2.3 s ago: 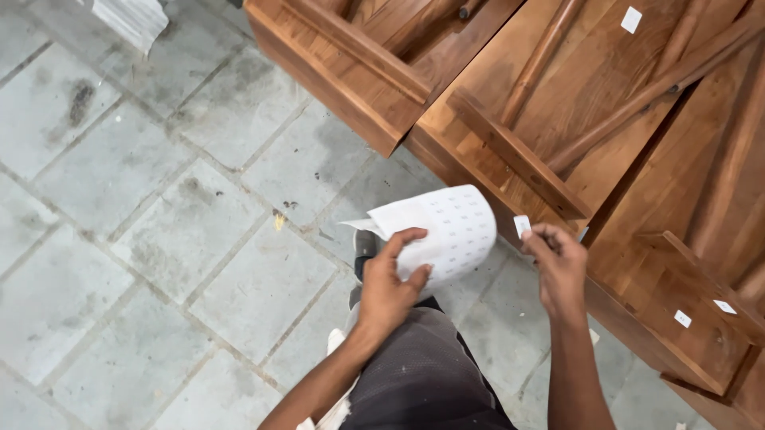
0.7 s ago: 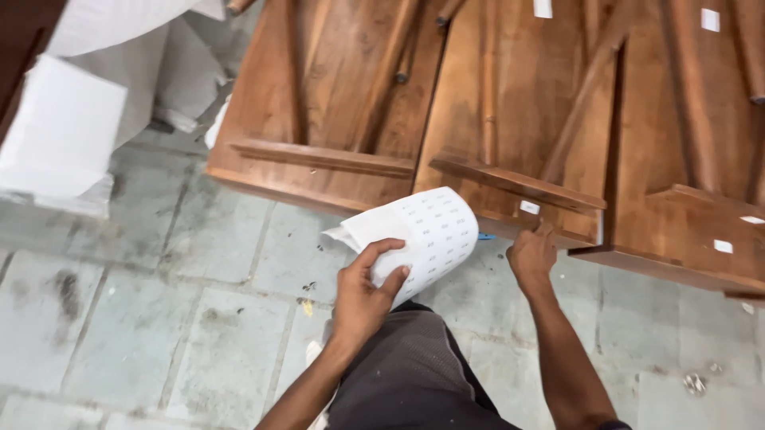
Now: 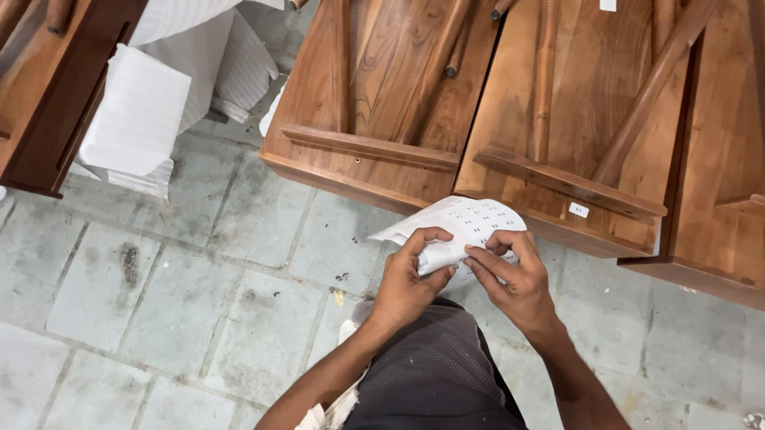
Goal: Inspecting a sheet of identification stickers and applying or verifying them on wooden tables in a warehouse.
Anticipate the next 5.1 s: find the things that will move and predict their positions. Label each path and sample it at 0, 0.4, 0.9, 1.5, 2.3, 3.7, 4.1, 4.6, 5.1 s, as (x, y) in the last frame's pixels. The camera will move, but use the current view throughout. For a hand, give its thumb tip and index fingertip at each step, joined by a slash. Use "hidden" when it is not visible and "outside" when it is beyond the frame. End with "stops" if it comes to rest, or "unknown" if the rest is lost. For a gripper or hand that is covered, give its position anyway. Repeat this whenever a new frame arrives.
full sheet of number stickers: (460, 229) (465, 243) (467, 232) (463, 229) (464, 229) (466, 230) (467, 232) (476, 227) (494, 236)
small white number sticker: hidden (569, 215) (599, 195) (591, 201) hidden hidden (575, 189) hidden hidden
left hand: (453, 269)/(451, 240) (446, 259)/(445, 229) (449, 255)/(448, 226) (443, 253)/(443, 226) (445, 256)/(445, 230) (447, 257)/(446, 233) (447, 257)/(445, 233) (455, 256)/(454, 232) (464, 258)/(462, 235)
right hand: (468, 265)/(467, 248) (549, 230)/(554, 227) (581, 208)/(588, 208) (570, 215)/(587, 218) (580, 210)/(589, 214) (559, 195)/(596, 190) (574, 196)/(598, 186) (560, 186)/(601, 183) (550, 182)/(585, 172)

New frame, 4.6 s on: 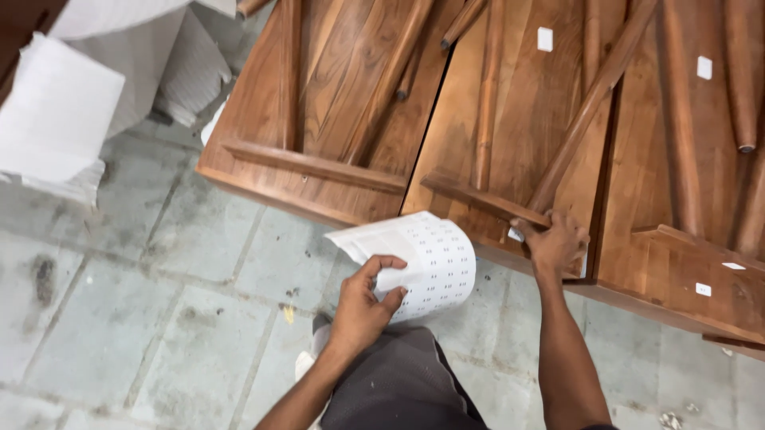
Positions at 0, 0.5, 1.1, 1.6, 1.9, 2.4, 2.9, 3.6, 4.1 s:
full sheet of number stickers: (424, 263) (442, 271) (425, 267) (417, 235) (527, 213) (448, 383) hidden hidden hidden
mostly used sticker sheet: hidden hidden hidden hidden (367, 280) (430, 263) (400, 267) (411, 270) (327, 170)
left hand: (404, 291)/(403, 267) (413, 292)/(412, 269) (396, 290)/(385, 263) (347, 296)/(326, 258) (331, 307)/(289, 273) (374, 352)/(365, 306) (353, 336)/(336, 297) (385, 303)/(385, 279) (304, 185)/(297, 170)
right hand: (509, 221)/(545, 220) (500, 218)/(531, 209) (515, 238)/(531, 222) (486, 231)/(488, 222) (508, 224)/(511, 215) (480, 238)/(470, 234) (495, 238)/(460, 228) (462, 244)/(468, 217) (472, 214)/(470, 204)

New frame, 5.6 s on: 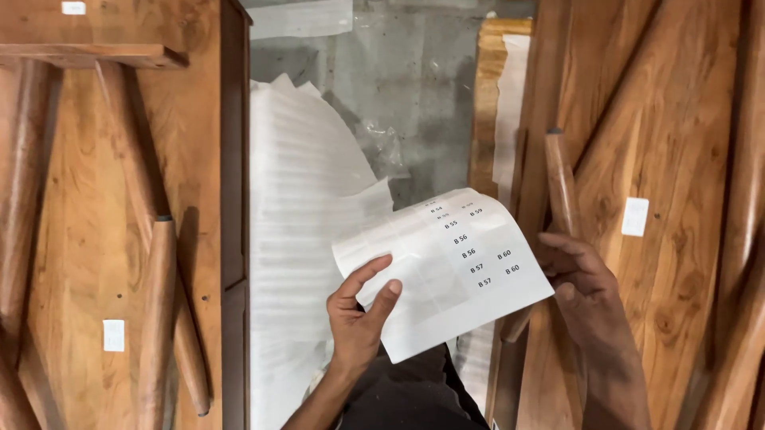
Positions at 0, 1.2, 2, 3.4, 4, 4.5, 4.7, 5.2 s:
mostly used sticker sheet: (442, 272) (407, 405) (430, 429) outside outside outside outside outside
small white number sticker: (513, 270) outside (559, 364) hidden hidden hidden hidden outside
small white number sticker: (504, 254) outside (509, 427) outside outside outside outside outside
left hand: (397, 284)/(390, 259) (369, 383)/(384, 356) (385, 429)/(381, 396) outside outside outside outside outside/(453, 422)
right hand: (550, 280)/(545, 240) outside (561, 360)/(602, 369) outside outside outside outside outside

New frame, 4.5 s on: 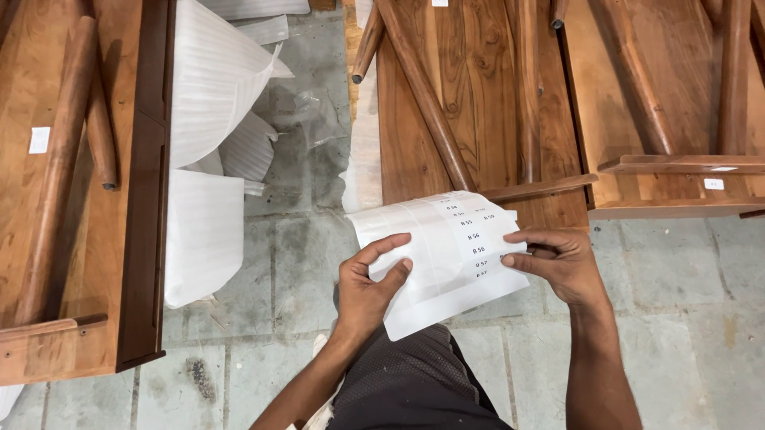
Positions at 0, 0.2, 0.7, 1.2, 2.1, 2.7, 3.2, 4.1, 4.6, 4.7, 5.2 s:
mostly used sticker sheet: (439, 259) (440, 257) (413, 241) (405, 247) (410, 247) (411, 249) (410, 247) (399, 247) (164, 261) (137, 309) outside
small white number sticker: (507, 254) (511, 255) (527, 216) (526, 195) hidden hidden hidden hidden hidden hidden hidden
cream wiping cloth: hidden hidden hidden hidden hidden hidden hidden hidden outside outside (276, 227)
left hand: (410, 263)/(409, 239) (411, 263)/(410, 240) (380, 254)/(377, 232) (371, 256)/(366, 235) (378, 259)/(375, 237) (380, 258)/(377, 235) (377, 255)/(372, 233) (367, 265)/(359, 244) (233, 335)/(206, 332) (204, 388)/(176, 391) outside
right hand: (512, 260)/(510, 239) (515, 264)/(516, 248) (533, 227)/(538, 217) (518, 192)/(524, 190) (516, 190)/(534, 175) (497, 205)/(529, 186) (486, 203)/(525, 183) (533, 189)/(541, 165) outside/(335, 426) outside (299, 243)/(268, 229)

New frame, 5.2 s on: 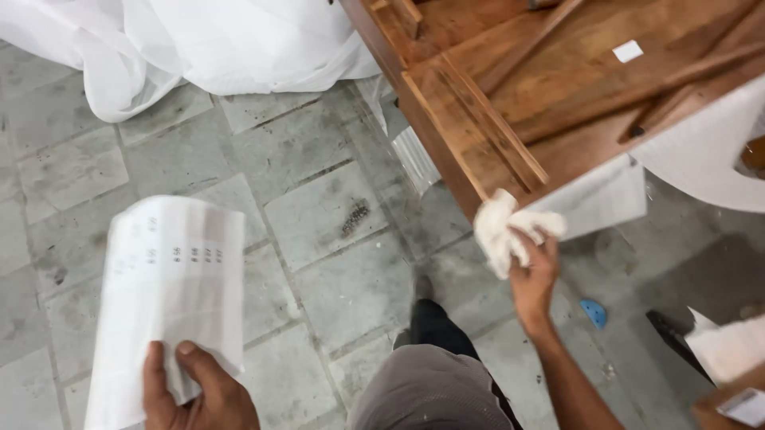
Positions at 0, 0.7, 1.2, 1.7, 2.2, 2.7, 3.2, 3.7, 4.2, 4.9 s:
mostly used sticker sheet: (171, 299) (272, 232) (379, 181) (371, 183) (401, 197) (437, 210) (471, 166) (391, 157) (312, 230) (347, 192)
cream wiping cloth: (508, 229) (479, 208) outside (576, 325) (613, 383) (488, 246) (696, 353) (648, 220) (586, 182) (659, 357)
left hand: (198, 351)/(169, 337) (266, 270)/(247, 257) (343, 195)/(339, 175) (344, 196)/(342, 178) (370, 205)/(372, 187) (408, 220)/(407, 202) (439, 179)/(437, 160) (375, 180)/(362, 165) (300, 259)/(276, 249) (331, 211)/(314, 195)
right hand: (506, 255)/(504, 226) (486, 242)/(478, 215) outside (546, 293)/(578, 306) (617, 412)/(645, 412) (490, 290)/(486, 276) (667, 363)/(698, 367) (612, 237)/(646, 249) (532, 168)/(547, 172) (679, 357)/(708, 373)

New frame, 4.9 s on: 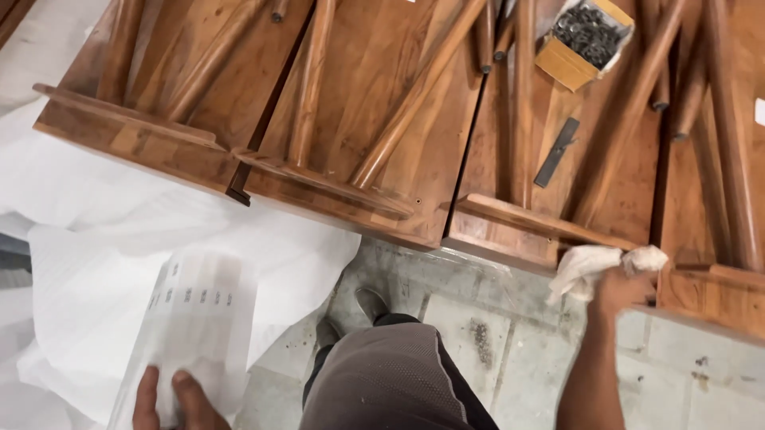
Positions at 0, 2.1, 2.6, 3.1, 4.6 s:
mostly used sticker sheet: (191, 334) (483, 270) (362, 315) (337, 325) (228, 315)
cream wiping cloth: (598, 266) hidden hidden (491, 329) (410, 191)
left hand: (180, 374)/(148, 369) (471, 288)/(472, 266) (362, 330)/(355, 311) (330, 346)/(321, 333) (222, 343)/(212, 334)

